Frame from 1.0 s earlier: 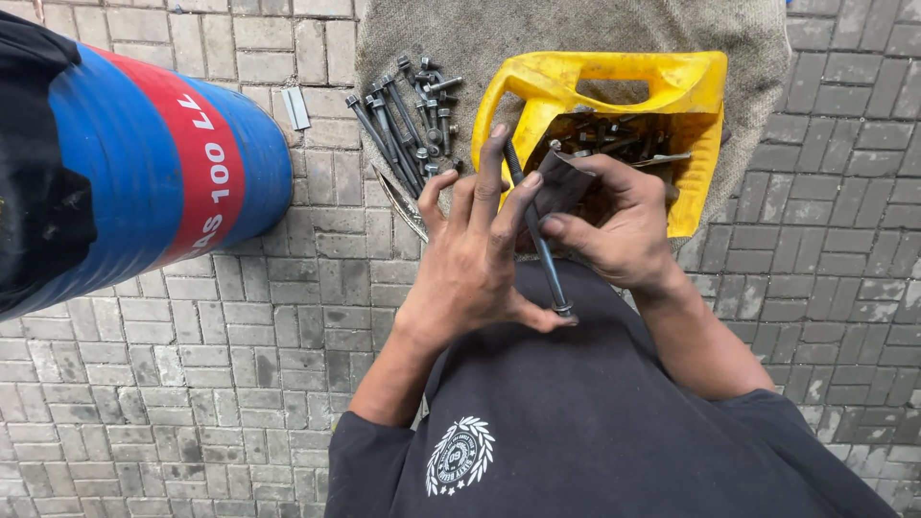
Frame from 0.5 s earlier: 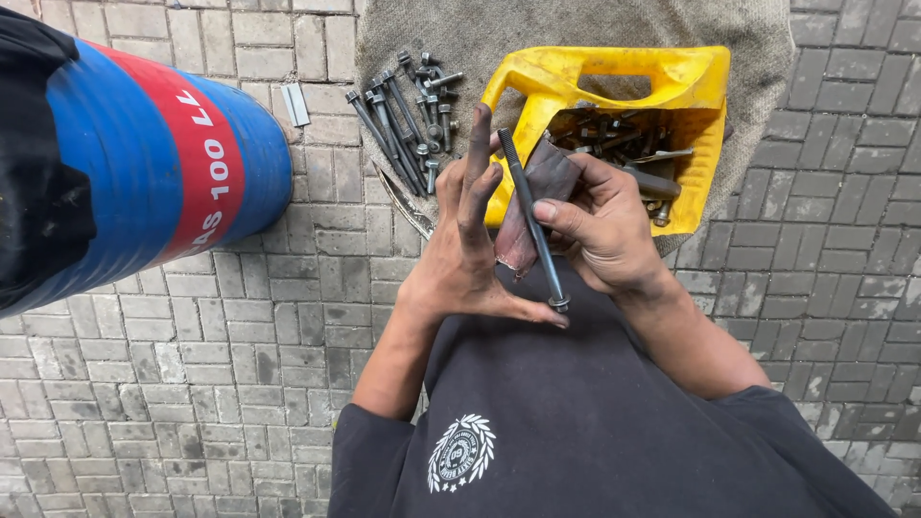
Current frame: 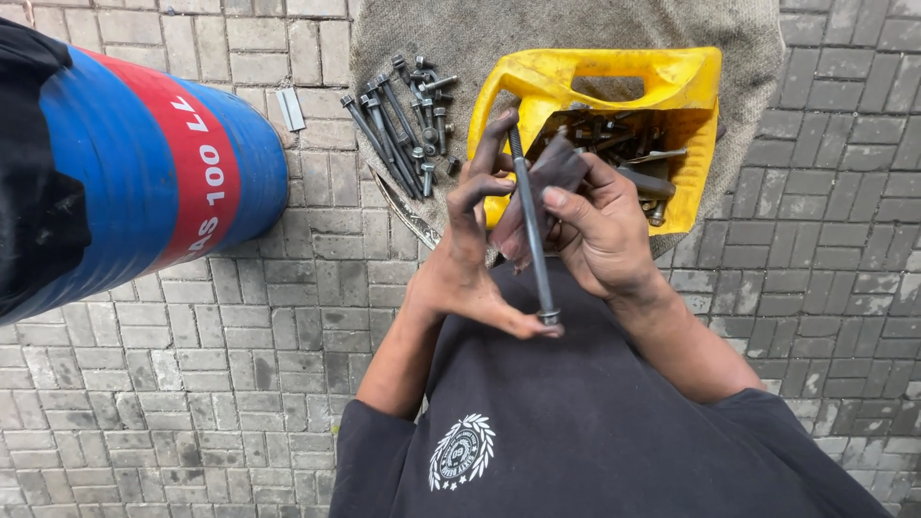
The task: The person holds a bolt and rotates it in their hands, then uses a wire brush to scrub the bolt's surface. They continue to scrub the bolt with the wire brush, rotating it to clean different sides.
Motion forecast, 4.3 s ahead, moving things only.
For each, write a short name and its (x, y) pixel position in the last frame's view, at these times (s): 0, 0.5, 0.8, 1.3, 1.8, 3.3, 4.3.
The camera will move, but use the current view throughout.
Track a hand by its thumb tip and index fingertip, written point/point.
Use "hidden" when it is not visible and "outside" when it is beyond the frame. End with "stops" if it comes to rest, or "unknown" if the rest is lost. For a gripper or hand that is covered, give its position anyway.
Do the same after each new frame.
long steel bolt: (531, 223) (518, 250) (514, 256) (506, 249) (519, 258) (535, 310) (496, 301)
folded piece of sandpaper: (544, 196) (545, 278) (547, 316) (542, 315) (542, 335) (580, 304) (545, 328)
left hand: (558, 335)/(512, 184) (501, 359)/(502, 184) (500, 376)/(494, 196) (489, 387)/(475, 192) (518, 369)/(490, 200) (496, 271)/(485, 249) (486, 237)/(496, 201)
right hand: (548, 193)/(553, 177) (562, 324)/(566, 291) (557, 331)/(573, 325) (530, 339)/(564, 321) (540, 355)/(539, 334) (548, 270)/(617, 211) (613, 234)/(647, 147)

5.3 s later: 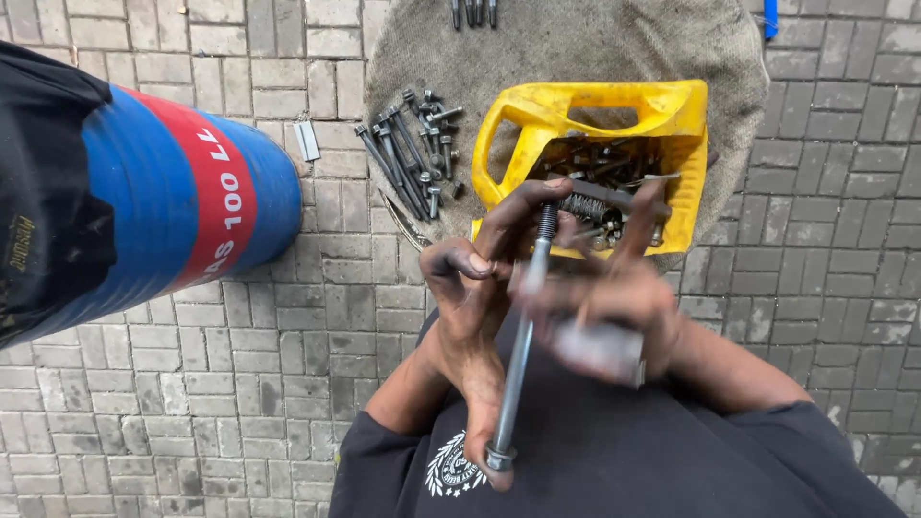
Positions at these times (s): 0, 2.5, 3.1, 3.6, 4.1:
long steel bolt: (524, 334) (506, 248) (519, 202) (485, 202) (480, 188)
folded piece of sandpaper: (583, 337) (557, 262) (529, 281) (676, 134) (621, 151)
left hand: (485, 275)/(481, 271) (471, 307)/(479, 190) (513, 184)/(491, 131) (393, 288)/(496, 134) (388, 251)/(497, 126)
right hand: (559, 298)/(573, 258) (540, 276)/(532, 263) (509, 238)/(508, 208) (688, 140)/(719, 98) (616, 159)/(607, 132)

